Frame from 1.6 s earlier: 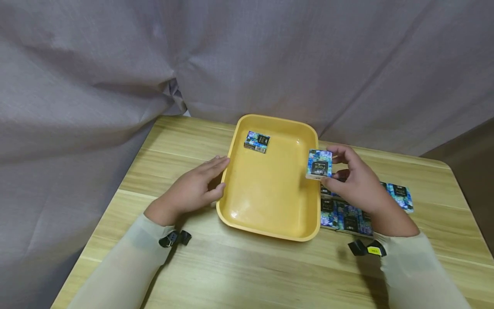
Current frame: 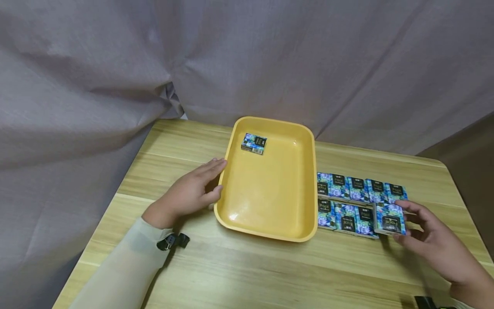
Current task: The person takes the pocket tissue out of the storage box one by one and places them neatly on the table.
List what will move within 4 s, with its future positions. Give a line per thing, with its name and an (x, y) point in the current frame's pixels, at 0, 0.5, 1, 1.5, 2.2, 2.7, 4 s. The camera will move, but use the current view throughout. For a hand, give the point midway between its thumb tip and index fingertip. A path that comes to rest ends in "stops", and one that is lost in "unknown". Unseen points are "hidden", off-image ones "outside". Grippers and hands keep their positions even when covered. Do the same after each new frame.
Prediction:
right hand: (397, 215) (400, 218) (395, 220) (394, 221) (404, 222) (410, 207) (329, 163)

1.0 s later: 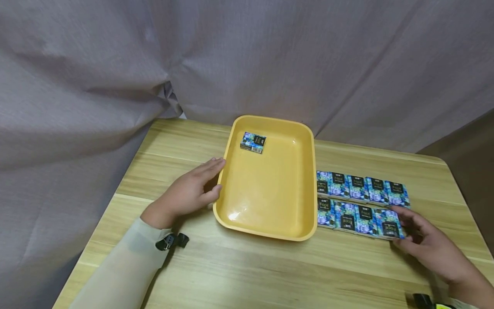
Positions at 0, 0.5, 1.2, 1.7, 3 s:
right hand: (395, 218) (394, 220) (404, 221) (410, 206) (329, 161)

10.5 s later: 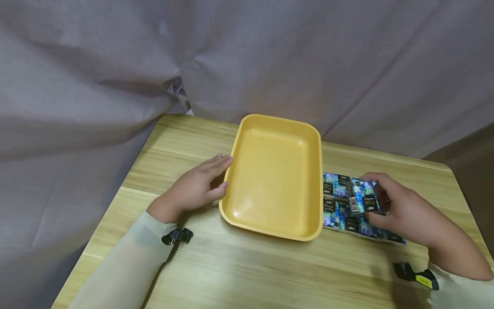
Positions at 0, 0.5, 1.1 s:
blue floral pocket tissue pack: (364, 197) (403, 214) (419, 227)
right hand: (369, 194) (409, 212) (428, 224)

